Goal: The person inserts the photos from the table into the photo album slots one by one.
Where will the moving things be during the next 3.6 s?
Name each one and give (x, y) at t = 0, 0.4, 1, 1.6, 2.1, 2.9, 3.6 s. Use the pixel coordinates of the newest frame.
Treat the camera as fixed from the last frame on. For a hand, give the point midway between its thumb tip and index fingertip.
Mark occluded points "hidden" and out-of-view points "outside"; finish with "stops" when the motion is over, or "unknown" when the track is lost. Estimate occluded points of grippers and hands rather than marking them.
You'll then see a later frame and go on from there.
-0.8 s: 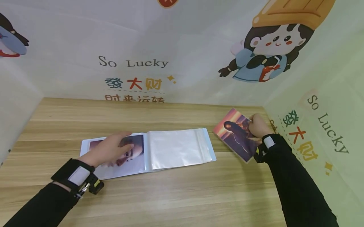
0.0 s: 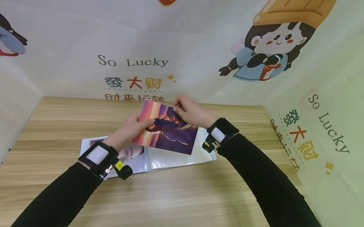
sunset portrait photo: (168, 127) (122, 135) (118, 145) (119, 147) (120, 146) (131, 148) (165, 147)
left hand: (152, 119) (110, 128) (104, 138) (104, 140) (103, 140) (116, 142) (146, 142)
right hand: (171, 108) (176, 133) (184, 146) (184, 146) unknown

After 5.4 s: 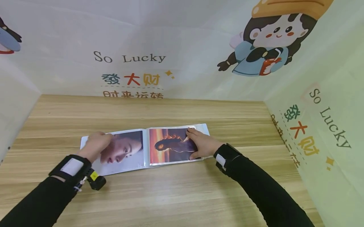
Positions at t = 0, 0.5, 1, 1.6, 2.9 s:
light blue photo album: (147, 148) (146, 148) (150, 146) (157, 144) (188, 142)

